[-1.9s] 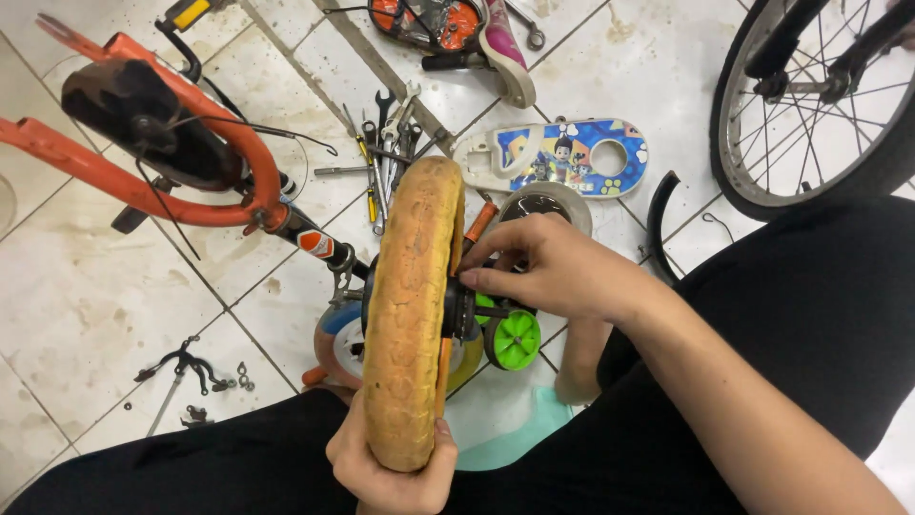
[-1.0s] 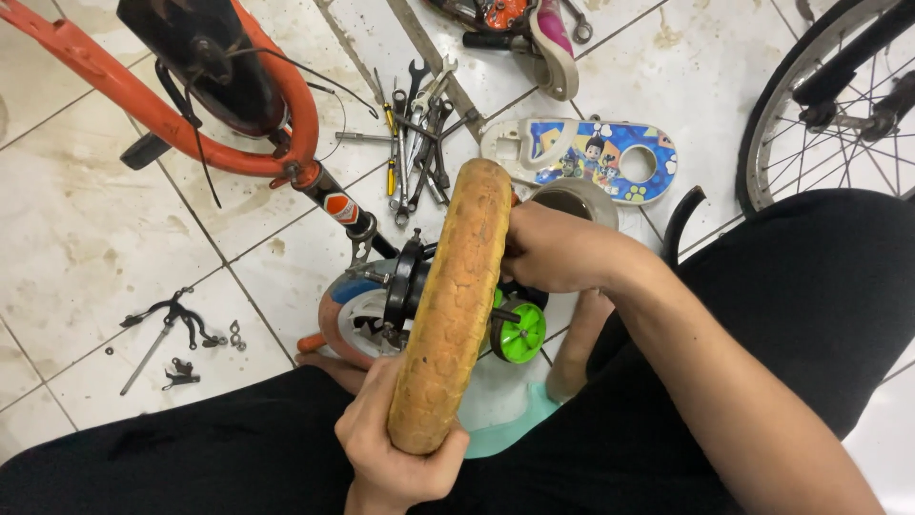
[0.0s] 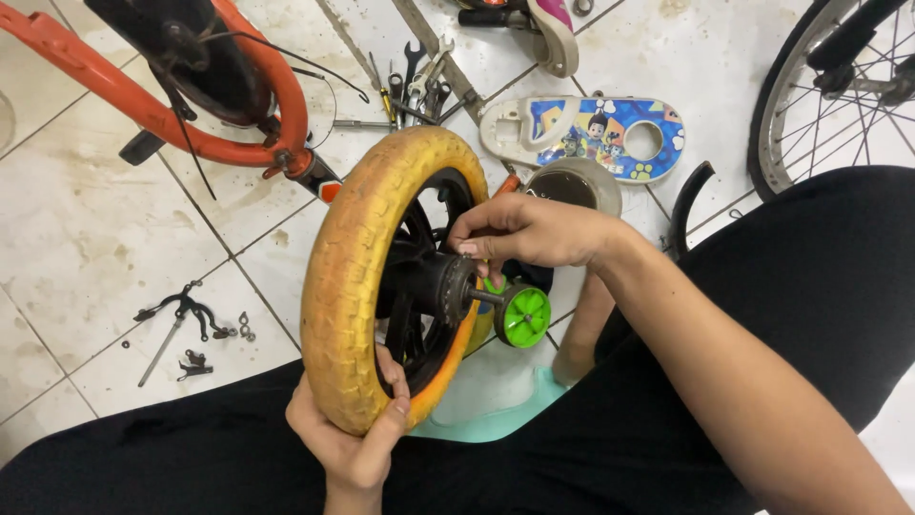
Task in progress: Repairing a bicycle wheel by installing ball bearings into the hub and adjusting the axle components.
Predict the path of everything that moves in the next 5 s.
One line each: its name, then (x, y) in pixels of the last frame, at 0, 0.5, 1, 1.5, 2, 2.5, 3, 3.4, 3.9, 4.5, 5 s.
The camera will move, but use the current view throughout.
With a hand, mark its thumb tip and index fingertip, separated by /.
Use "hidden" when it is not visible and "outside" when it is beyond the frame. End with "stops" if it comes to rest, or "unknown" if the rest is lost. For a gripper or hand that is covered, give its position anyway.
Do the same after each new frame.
small bicycle wheel with yellow tire and black hub: (400, 280) (386, 282) (375, 277) (366, 280) (387, 284) (412, 285) (426, 284) (438, 279) (436, 284) (417, 283) (381, 278)
left hand: (395, 403)/(367, 337) (371, 403)/(326, 310) (356, 387)/(328, 305) (345, 384)/(310, 308) (372, 386)/(335, 303) (411, 386)/(380, 310) (426, 387)/(395, 308) (446, 390)/(420, 331) (448, 423)/(421, 361) (434, 418)/(401, 360) (407, 418)/(382, 372)
right hand: (467, 253)/(467, 265) (476, 257)/(476, 257) (470, 297)/(478, 300) (476, 318)/(476, 316) (553, 263)/(551, 265) (663, 254)/(665, 258) (650, 254)/(641, 243) (653, 244)/(638, 221) (660, 253)/(661, 213) (469, 306)/(476, 271) (430, 350)/(450, 238)

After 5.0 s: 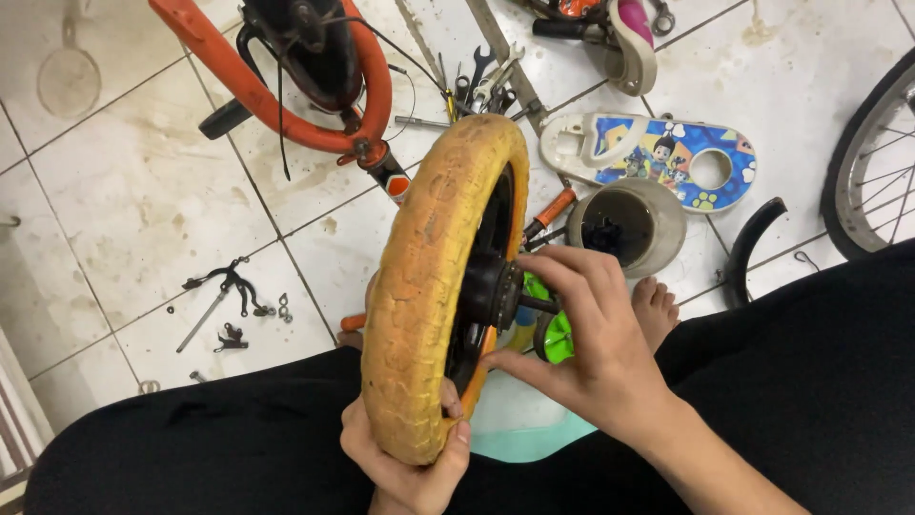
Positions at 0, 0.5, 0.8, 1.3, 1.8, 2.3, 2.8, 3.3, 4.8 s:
small bicycle wheel with yellow tire and black hub: (448, 289) (429, 289) (443, 294) (468, 298) (466, 297) (476, 301) (478, 307) (424, 289) (452, 288)
left hand: (460, 431)/(439, 382) (445, 426)/(424, 379) (451, 429)/(418, 360) (461, 422)/(448, 360) (449, 425)/(426, 350) (451, 437)/(443, 374) (450, 439)/(446, 379) (358, 408)/(343, 311) (362, 391)/(370, 305)
right hand: (486, 365)/(524, 259) (472, 345)/(485, 267) (491, 303)/(492, 284) (513, 292)/(496, 269) (528, 262)/(517, 263) (533, 283)/(522, 283) (534, 284)/(525, 274) (534, 288)/(511, 265) (490, 334)/(488, 293)

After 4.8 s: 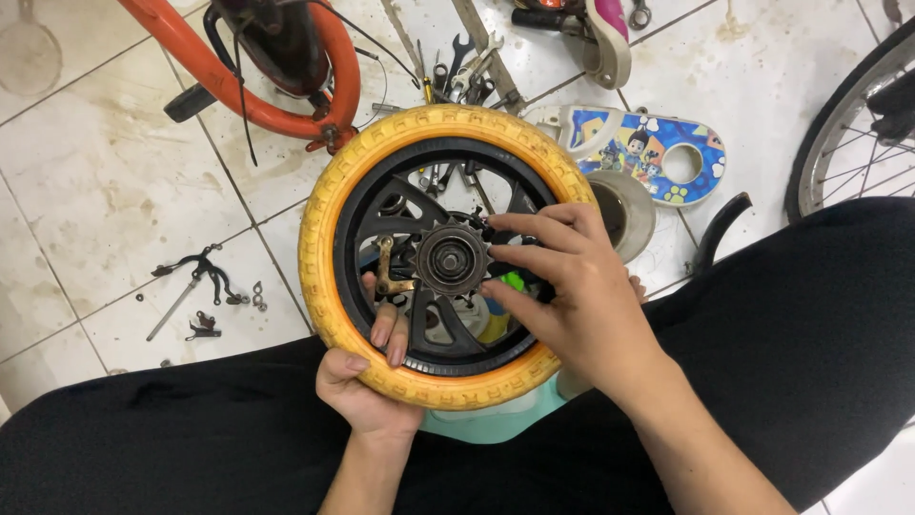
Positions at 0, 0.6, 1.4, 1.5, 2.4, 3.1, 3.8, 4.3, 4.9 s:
small bicycle wheel with yellow tire and black hub: (449, 257) (444, 259) (430, 257) (430, 258) (426, 258) (421, 254) (427, 261) stops
left hand: (358, 360)/(366, 276) (359, 359)/(359, 275) (368, 349)/(301, 308) (369, 348)/(304, 310) (372, 343)/(311, 291) (371, 342)/(298, 302) (375, 340)/(306, 298) (372, 339)/(306, 307) (373, 343)/(307, 308)
right hand: (487, 300)/(485, 260) (492, 285)/(490, 271) (479, 267)/(475, 261) (480, 269)/(476, 266) (485, 259)/(478, 232) (481, 250)/(475, 245) (487, 261)/(481, 260) (485, 270)/(480, 258) (503, 250)/(492, 245)

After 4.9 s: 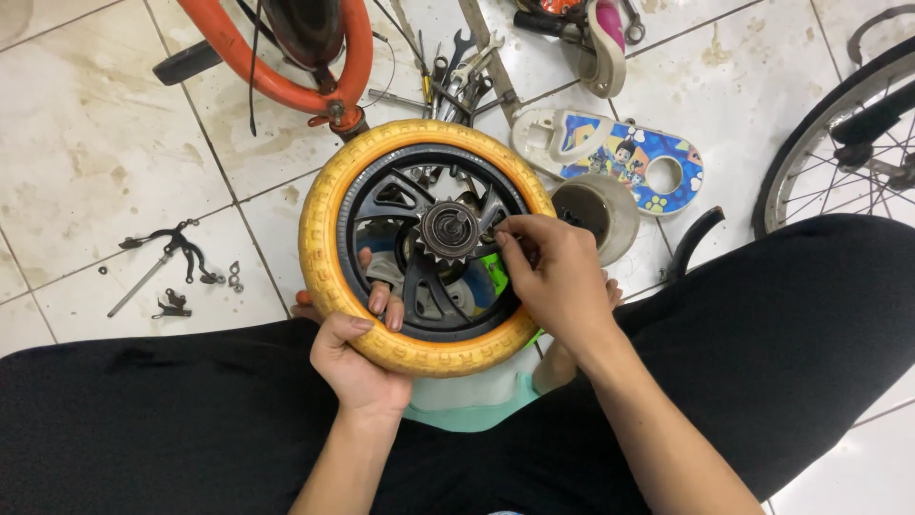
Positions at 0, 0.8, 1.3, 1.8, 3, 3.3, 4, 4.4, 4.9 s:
small bicycle wheel with yellow tire and black hub: (429, 249) (435, 255) (438, 244) (434, 248) (472, 252) (449, 250) (429, 246) stops
left hand: (369, 325)/(302, 285) (370, 335)/(358, 249) (361, 330)/(352, 246) (374, 328)/(369, 246) (378, 329)/(365, 242) (358, 333)/(357, 251) (359, 335)/(334, 250) (359, 335)/(344, 251) (361, 331)/(349, 249)
right hand: (509, 238)/(498, 233) (516, 174)/(503, 167) (546, 186)/(536, 186) (686, 238)/(689, 238) (533, 279)/(531, 249) (507, 273)/(503, 247) (492, 250)/(483, 253) (498, 261)/(493, 253) (495, 253)/(488, 250)

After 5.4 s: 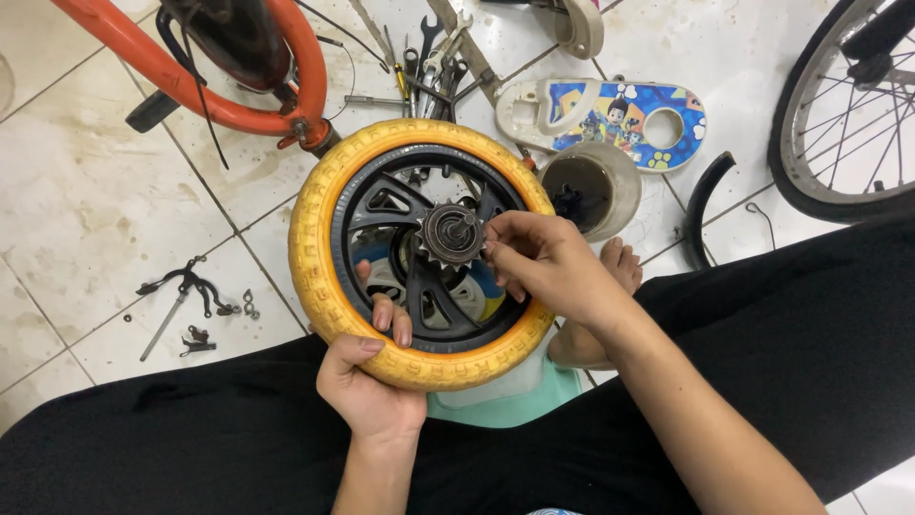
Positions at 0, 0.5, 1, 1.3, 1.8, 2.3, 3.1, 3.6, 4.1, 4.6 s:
small bicycle wheel with yellow tire and black hub: (425, 255) (433, 260) (438, 258) (439, 262) (440, 263) (447, 266) (453, 260) (430, 257) (419, 254) (419, 252)
left hand: (366, 348)/(338, 266) (365, 346)/(342, 264) (372, 346)/(344, 265) (371, 347)/(345, 269) (371, 347)/(357, 271) (371, 352)/(354, 273) (360, 351)/(363, 262) (392, 379)/(378, 281) (436, 391)/(401, 302) (440, 387)/(420, 343)
right hand: (489, 254)/(480, 253) (496, 271)/(484, 270) (496, 274)/(491, 284) (496, 278)/(492, 288) (501, 271)/(496, 280) (539, 273)/(528, 274) (507, 284)/(476, 212) (516, 241)/(513, 276) (484, 261)/(485, 239) (481, 297)/(474, 220)

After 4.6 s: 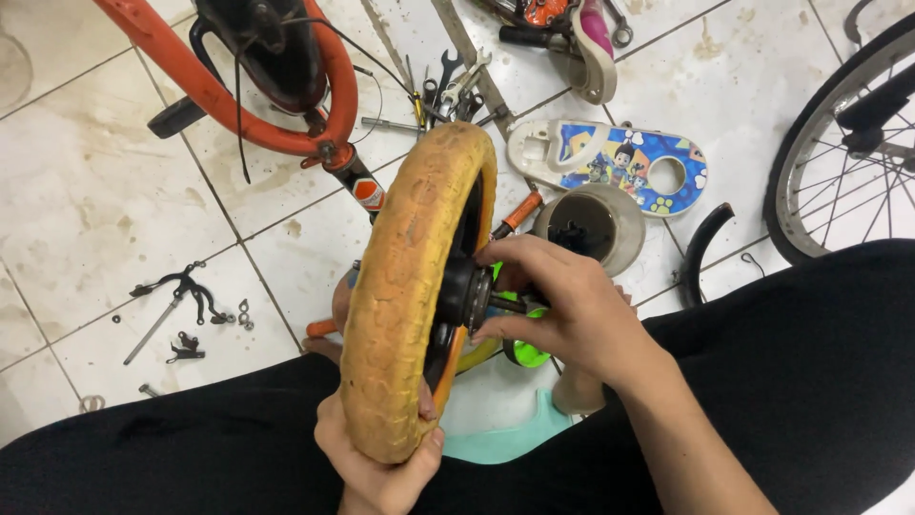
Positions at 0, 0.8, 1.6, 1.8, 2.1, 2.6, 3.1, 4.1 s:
small bicycle wheel with yellow tire and black hub: (420, 292) (397, 282) (410, 276) (404, 275) (419, 263) (408, 262) (425, 272) (464, 288)
left hand: (433, 434)/(415, 387) (422, 416)/(409, 375) (422, 410)/(393, 343) (422, 407)/(394, 344) (425, 407)/(401, 378) (433, 403)/(412, 358) (442, 406)/(422, 351) (459, 408)/(441, 348)
right hand: (481, 341)/(479, 263) (468, 320)/(451, 267) (454, 325)/(459, 258) (449, 309)/(443, 282) (496, 267)/(508, 194) (446, 303)/(456, 234) (464, 274)/(455, 240) (504, 283)/(510, 269)

